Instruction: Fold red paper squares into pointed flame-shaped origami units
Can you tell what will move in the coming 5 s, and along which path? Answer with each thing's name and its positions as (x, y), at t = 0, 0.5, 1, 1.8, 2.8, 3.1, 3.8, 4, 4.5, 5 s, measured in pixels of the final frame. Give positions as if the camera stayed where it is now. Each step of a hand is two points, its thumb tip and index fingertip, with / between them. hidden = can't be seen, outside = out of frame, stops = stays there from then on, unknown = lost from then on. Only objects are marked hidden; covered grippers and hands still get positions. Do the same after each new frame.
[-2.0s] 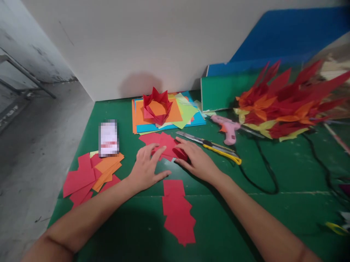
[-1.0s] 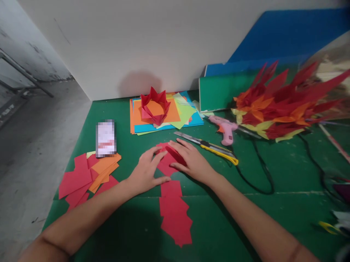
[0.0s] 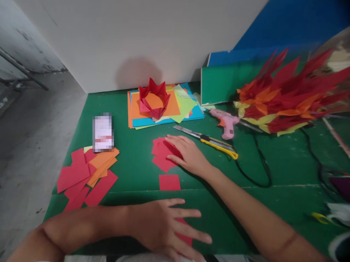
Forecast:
fanned stack of red paper squares: (163, 154) (163, 154) (163, 154) (163, 154) (170, 157) (166, 156) stops
loose pile of red paper squares: (175, 210) (170, 192) (165, 189) (160, 199) (154, 196) stops
left hand: outside/(201, 258) (166, 197)/(182, 189) (159, 213)/(171, 161) (152, 234)/(171, 216) (172, 156)/(169, 133) (167, 142)/(165, 137) (157, 137)/(158, 130) (155, 135)/(158, 130) (167, 152)/(165, 145) (163, 148)/(161, 139)
right hand: (167, 156)/(163, 140) (167, 155)/(164, 139) (167, 155)/(164, 139) (168, 155)/(164, 140) (178, 144)/(182, 127) (185, 139)/(191, 124) (181, 148)/(172, 148) (179, 148)/(172, 148) (178, 146)/(179, 146) (177, 146)/(181, 134)

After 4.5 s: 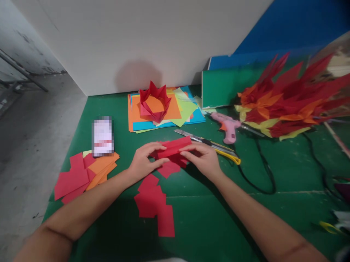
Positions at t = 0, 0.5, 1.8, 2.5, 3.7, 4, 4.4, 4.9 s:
folded red paper: (173, 148) (172, 152) (171, 156) (172, 159) (173, 156) stops
left hand: (168, 158)/(167, 150) (164, 154)/(162, 144) (165, 156)/(167, 151) (167, 157)/(170, 156) (169, 158)/(174, 157) (173, 165)/(176, 159) (171, 161)/(175, 156) (170, 163)/(174, 153)
right hand: (180, 151)/(180, 152) (179, 152)/(182, 139) (176, 154)/(178, 157) (175, 156)/(175, 158) (173, 164)/(173, 155) (172, 162)/(170, 161) (179, 154)/(179, 158) (177, 157)/(176, 156)

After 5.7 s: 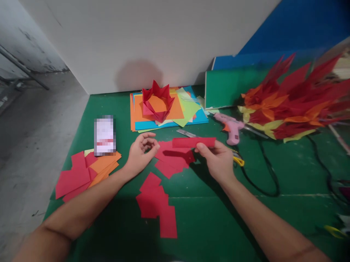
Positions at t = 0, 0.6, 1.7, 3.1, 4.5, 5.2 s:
folded red paper: (194, 143) (180, 152) (179, 152) (175, 149) (174, 150) (176, 152)
left hand: (162, 146)/(156, 138) (168, 152)/(167, 147) (167, 157)/(171, 157) (165, 156)/(171, 154) (166, 159)/(171, 154) (163, 165)/(166, 166)
right hand: (194, 144)/(195, 146) (184, 149)/(186, 152) (181, 155)/(173, 149) (171, 159)/(173, 162) (176, 164)/(170, 163) (175, 163)/(170, 165)

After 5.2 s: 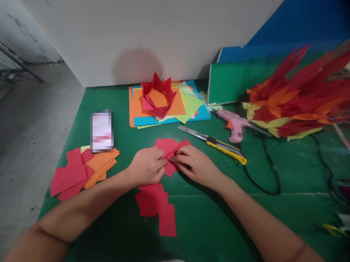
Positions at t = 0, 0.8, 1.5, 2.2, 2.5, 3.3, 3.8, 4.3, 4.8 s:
folded red paper: (176, 150) (175, 152) (180, 159) (182, 162) stops
left hand: (162, 163)/(165, 164) (162, 161)/(167, 161) (164, 158)/(169, 153) (165, 158)/(173, 157) (164, 157)/(173, 156) (165, 158)/(173, 157) (163, 159)/(173, 152) stops
right hand: (175, 161)/(170, 163) (177, 162)/(178, 166) (182, 153)/(173, 144) (180, 147)/(172, 146) (180, 148)/(174, 150) (182, 152)/(173, 152) (182, 151)/(173, 152) (183, 152)/(174, 152) (190, 150)/(177, 151)

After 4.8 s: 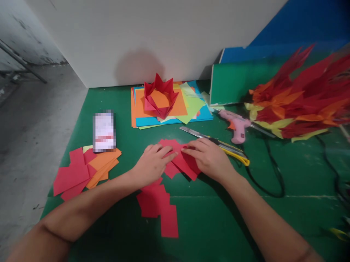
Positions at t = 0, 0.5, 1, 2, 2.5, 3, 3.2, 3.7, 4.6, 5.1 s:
right hand: (192, 151)/(179, 152) (182, 152)/(178, 149) (181, 151)/(181, 150) (180, 153)/(177, 154) (181, 155)/(177, 155) (181, 155)/(176, 155) (182, 155)/(176, 156) (182, 155)/(176, 156) (185, 157)/(179, 158) (190, 159)/(186, 160)

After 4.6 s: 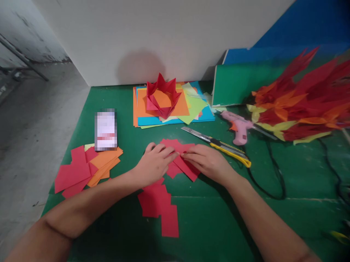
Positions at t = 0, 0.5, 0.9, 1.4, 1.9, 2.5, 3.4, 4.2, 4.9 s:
folded red paper: (186, 164) (186, 162) (182, 158) (182, 156) (185, 156) (184, 152) stops
left hand: (167, 162)/(177, 154) (168, 161)/(177, 155) (169, 161)/(174, 159) (167, 158)/(172, 161) (167, 160)/(177, 163) (169, 159)/(177, 162) (169, 160)/(176, 164) (165, 159)/(172, 164) (166, 161)/(174, 166)
right hand: (187, 157)/(180, 158) (191, 160)/(188, 160) (186, 157)/(179, 153) (188, 153)/(183, 150) (182, 166)/(181, 152) (182, 161)/(179, 163) (180, 157)/(182, 160) stops

